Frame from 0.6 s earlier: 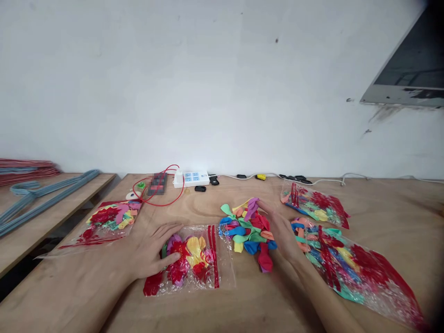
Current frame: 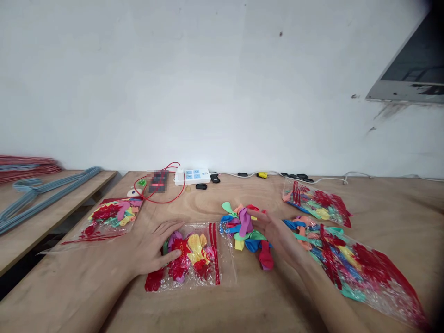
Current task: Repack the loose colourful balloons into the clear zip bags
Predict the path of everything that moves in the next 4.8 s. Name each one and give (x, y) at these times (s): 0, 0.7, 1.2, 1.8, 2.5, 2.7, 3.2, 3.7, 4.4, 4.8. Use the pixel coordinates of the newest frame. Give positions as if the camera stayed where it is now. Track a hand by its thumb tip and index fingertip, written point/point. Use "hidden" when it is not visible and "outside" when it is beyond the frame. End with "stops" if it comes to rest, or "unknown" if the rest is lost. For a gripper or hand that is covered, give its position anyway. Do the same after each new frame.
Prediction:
bunch of purple balloons: (245, 221) (194, 248) (190, 246) (186, 244) stops
bunch of light blue balloons: (230, 222) (230, 222) (230, 222) (230, 222) (231, 218) (228, 216) (225, 222) (233, 217) (191, 252) (194, 247)
right hand: (264, 211)/(245, 214) (213, 220)/(198, 236) (203, 217)/(183, 232) (243, 222)/(238, 216) (242, 219)/(239, 216) (234, 225)/(231, 213) (230, 232)/(226, 228) (247, 218)/(238, 221) (210, 220)/(199, 242) (239, 217)/(226, 224)

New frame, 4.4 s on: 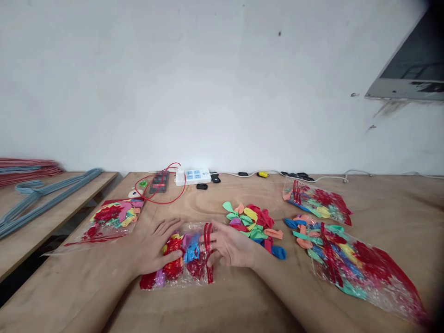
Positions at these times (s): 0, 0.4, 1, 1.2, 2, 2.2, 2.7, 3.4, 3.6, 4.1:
bunch of pink-red balloons: hidden hidden hidden hidden hidden (237, 223) (237, 222) (235, 222) (242, 222) (246, 214)
right hand: (212, 220)/(201, 241) (241, 216)/(227, 224) (266, 240)/(265, 240) (269, 247)/(268, 245) (260, 218)/(258, 214) (243, 233)/(236, 231) (234, 237)/(229, 234) (231, 235)/(229, 233) (232, 231)/(228, 229) (260, 210)/(244, 208)

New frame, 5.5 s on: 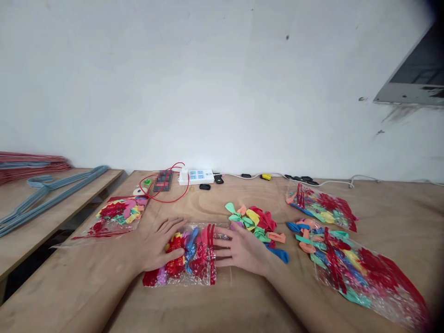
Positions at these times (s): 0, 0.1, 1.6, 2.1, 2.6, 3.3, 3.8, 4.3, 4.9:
bunch of mint green balloons: (246, 222) (246, 222) (249, 220) (239, 222) (222, 244) (192, 245) (199, 243) stops
right hand: (229, 219)/(211, 229) (234, 218)/(216, 228) (262, 218)/(252, 217) (260, 219)/(244, 220) (245, 225)/(226, 240) (210, 222)/(196, 237) (251, 217)/(246, 215) (265, 222)/(265, 222) (269, 216)/(265, 214)

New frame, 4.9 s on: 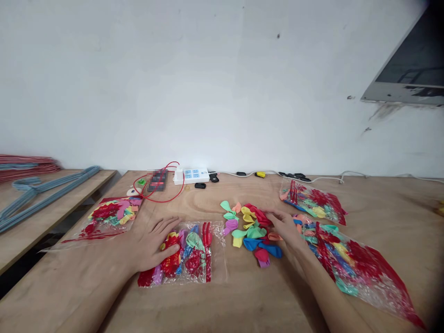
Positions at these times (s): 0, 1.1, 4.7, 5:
bunch of red balloons: (260, 216) (174, 248) hidden hidden
left hand: (177, 244)/(182, 220) (178, 246)/(183, 220) (177, 258)/(181, 220) (174, 255)/(179, 218)
right hand: (262, 213)/(260, 211) (201, 215)/(180, 242) (182, 259)/(173, 248) (222, 239)/(212, 235)

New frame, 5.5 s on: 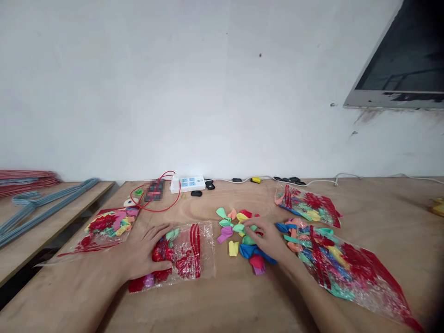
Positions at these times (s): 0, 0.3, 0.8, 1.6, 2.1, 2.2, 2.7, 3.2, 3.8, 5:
bunch of light green balloons: (241, 228) (258, 217) (249, 239) (246, 232) (225, 250) (222, 247) (220, 245) (218, 245) (216, 239) (190, 243)
left hand: (168, 262)/(173, 226) (168, 262)/(172, 226) (167, 262)/(172, 227) (175, 255)/(176, 223) (213, 242)/(218, 243) (208, 239)/(213, 240) (211, 243)/(216, 244) (211, 242)/(216, 243) (211, 243)/(215, 231) (162, 232)/(165, 224)
right hand: (245, 227)/(243, 228) (260, 213)/(260, 213) (251, 232)/(251, 238) (245, 233)/(245, 233) (220, 249)/(220, 248) (219, 250)/(218, 251) (218, 252)/(214, 236) (217, 242)/(211, 240) (220, 239)/(215, 239) (186, 238)/(189, 243)

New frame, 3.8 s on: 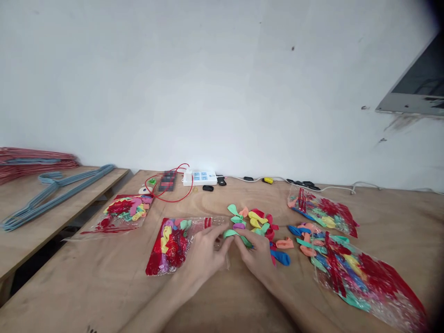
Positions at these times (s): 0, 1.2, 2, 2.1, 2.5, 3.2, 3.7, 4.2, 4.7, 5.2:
bunch of light green balloons: (231, 234) (204, 235) (198, 238) (198, 238) (198, 238) (198, 238) (198, 238) (198, 238) (198, 238) hidden
bunch of yellow balloons: (257, 219) (257, 219) (257, 219) (257, 219) (257, 219) (257, 219) (255, 218) (260, 214) (229, 238) (184, 241)
left hand: (226, 238)/(231, 226) (176, 221)/(179, 215) (178, 225)/(183, 220) stops
right hand: (236, 234)/(230, 234) (201, 230)/(203, 235) (260, 229)/(259, 229) (258, 234)/(259, 234) (273, 217)/(271, 222) (272, 222)/(271, 228) (254, 231)/(250, 229) (266, 215)/(259, 212) (253, 214)/(231, 228) (205, 214)/(185, 230)

